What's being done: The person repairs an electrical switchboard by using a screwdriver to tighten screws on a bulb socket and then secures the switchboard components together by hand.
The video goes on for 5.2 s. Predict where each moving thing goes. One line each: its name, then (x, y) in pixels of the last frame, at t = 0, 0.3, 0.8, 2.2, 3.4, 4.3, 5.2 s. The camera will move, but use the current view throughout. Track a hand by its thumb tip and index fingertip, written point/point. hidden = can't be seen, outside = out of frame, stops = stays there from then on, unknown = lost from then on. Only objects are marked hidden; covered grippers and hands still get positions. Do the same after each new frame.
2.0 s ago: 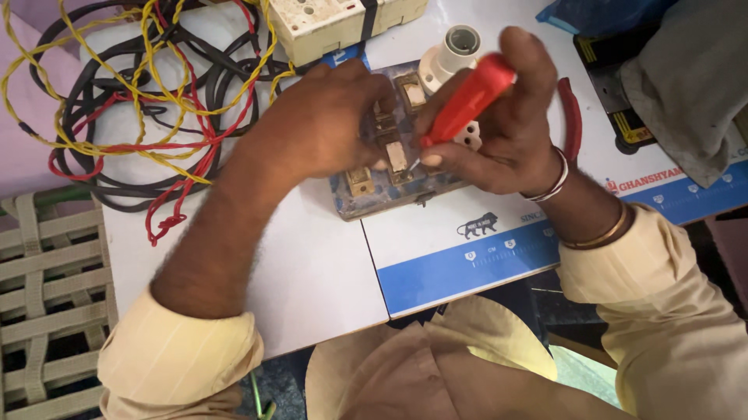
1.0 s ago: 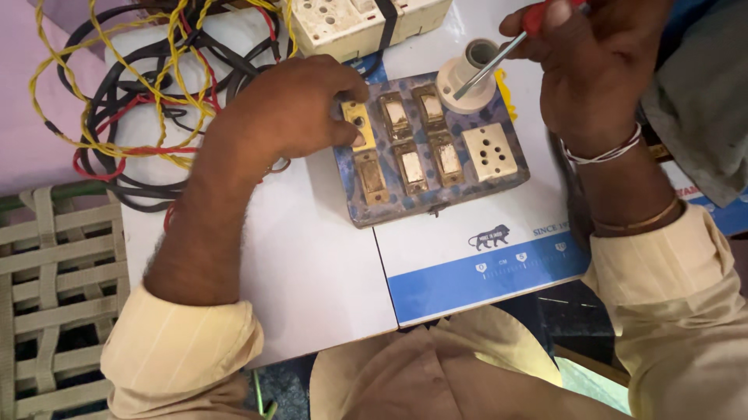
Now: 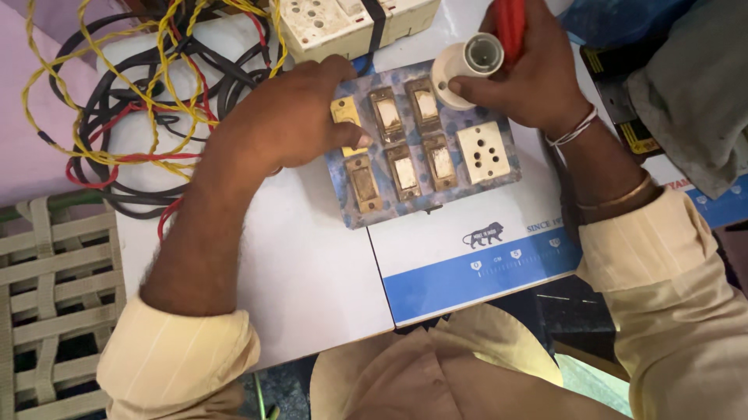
red-handled screwdriver: (511, 28) (524, 34) (500, 27) (511, 8) (486, 18) (535, 60) (571, 26)
blue patterned switchboard with bulb socket: (421, 140) (420, 140) (424, 141) (444, 168) stops
white switchboard with black tape: (356, 21) (356, 21) (356, 21) (356, 21) outside (391, 92) (393, 106)
left hand: (357, 140)/(346, 74) (357, 146)/(344, 73) (364, 131)/(349, 73) (386, 116)/(378, 76) (344, 21)/outside (335, 124)/(347, 74) (335, 152)/(360, 79)
right hand: (456, 89)/(492, 36) (464, 93)/(505, 41) (453, 75)/(481, 31) (488, 12)/(483, 14) (465, 30)/(480, 40) (489, 90)/(491, 6) outside/(564, 5)

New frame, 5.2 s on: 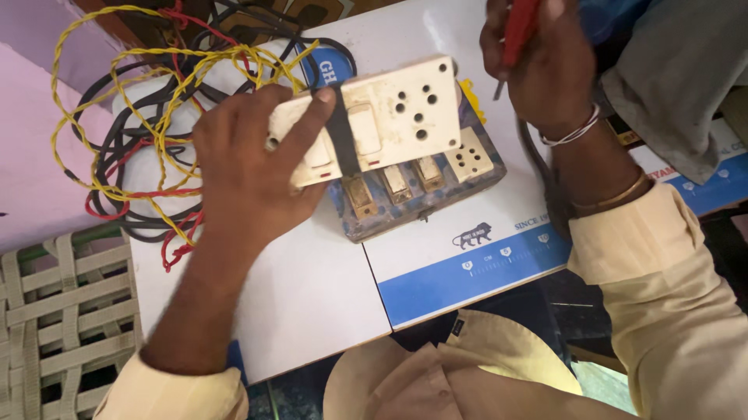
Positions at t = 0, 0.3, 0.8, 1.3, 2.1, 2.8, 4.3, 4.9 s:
red-handled screwdriver: (517, 37) (548, 26) (527, 38) (508, 94) (504, 114) hidden (461, 86) (461, 86)
white switchboard with black tape: (360, 123) (353, 138) stops
yellow screwdriver: (472, 102) (472, 102) (472, 102) (472, 102) (472, 102) (472, 102) (465, 55) (473, 57)
left hand: (315, 169)/(324, 102) (311, 180)/(325, 108) (315, 169)/(325, 115) (308, 179)/(322, 106) (312, 181)/(319, 105) (316, 181)/(320, 107) stops
right hand: (554, 10)/(510, 19) outside (609, 3)/(563, 8) (525, 117)/(547, 20) (513, 140)/(540, 55) (493, 86)/(483, 63) (488, 52)/(487, 26) (479, 82)/(493, 34)

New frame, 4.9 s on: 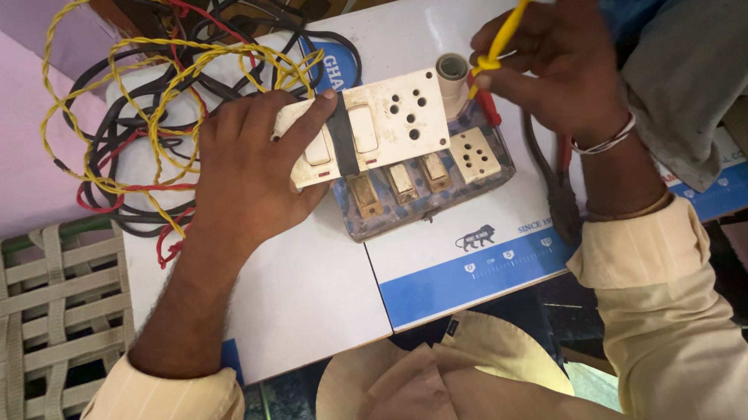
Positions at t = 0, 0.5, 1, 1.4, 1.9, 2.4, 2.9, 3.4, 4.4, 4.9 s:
white switchboard with black tape: (359, 126) (359, 126) (360, 127) (363, 125) (364, 133) (364, 135) (365, 135) (366, 138) (384, 115) (395, 103)
yellow screwdriver: (497, 49) (501, 77) (479, 94) (479, 96) (490, 71) (470, 71) (491, 86) (511, 69) (447, 6) hidden
left hand: (324, 178)/(329, 100) (322, 178)/(326, 99) (321, 179)/(327, 100) (327, 183)/(330, 100) (332, 200)/(327, 106) (332, 198)/(327, 107) (331, 202)/(326, 108) (332, 199)/(328, 108) (174, 109)/(101, 27) (204, 89)/(221, 57)
right hand: (486, 80)/(503, 32) (476, 113)/(547, 15) (470, 131)/(515, 44) (466, 136)/(509, 59) (472, 121)/(516, 23) (466, 134)/(501, 28) (483, 137)/(515, 70) (521, 108)/(577, 30) (484, 99)/(457, 73) (502, 80)/(471, 65)

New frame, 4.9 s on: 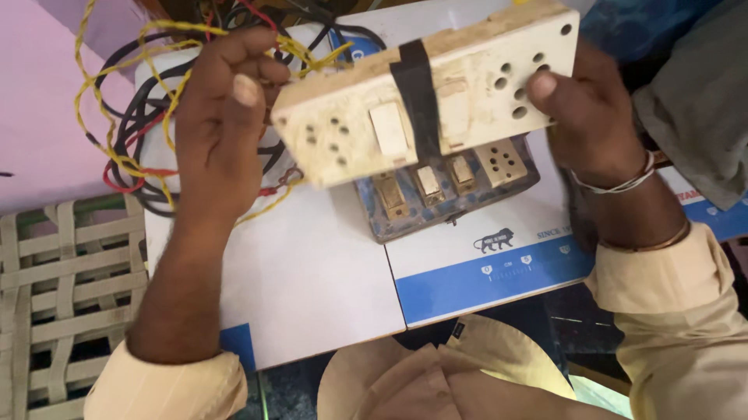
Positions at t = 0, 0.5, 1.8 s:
white switchboard with black tape: (428, 103) (441, 115) (425, 108)
left hand: (246, 82)/(262, 50) (250, 92)/(285, 56) (348, 137)/(338, 84)
right hand: (542, 84)/(508, 67) (552, 74)/(511, 55) (529, 69)/(500, 79)

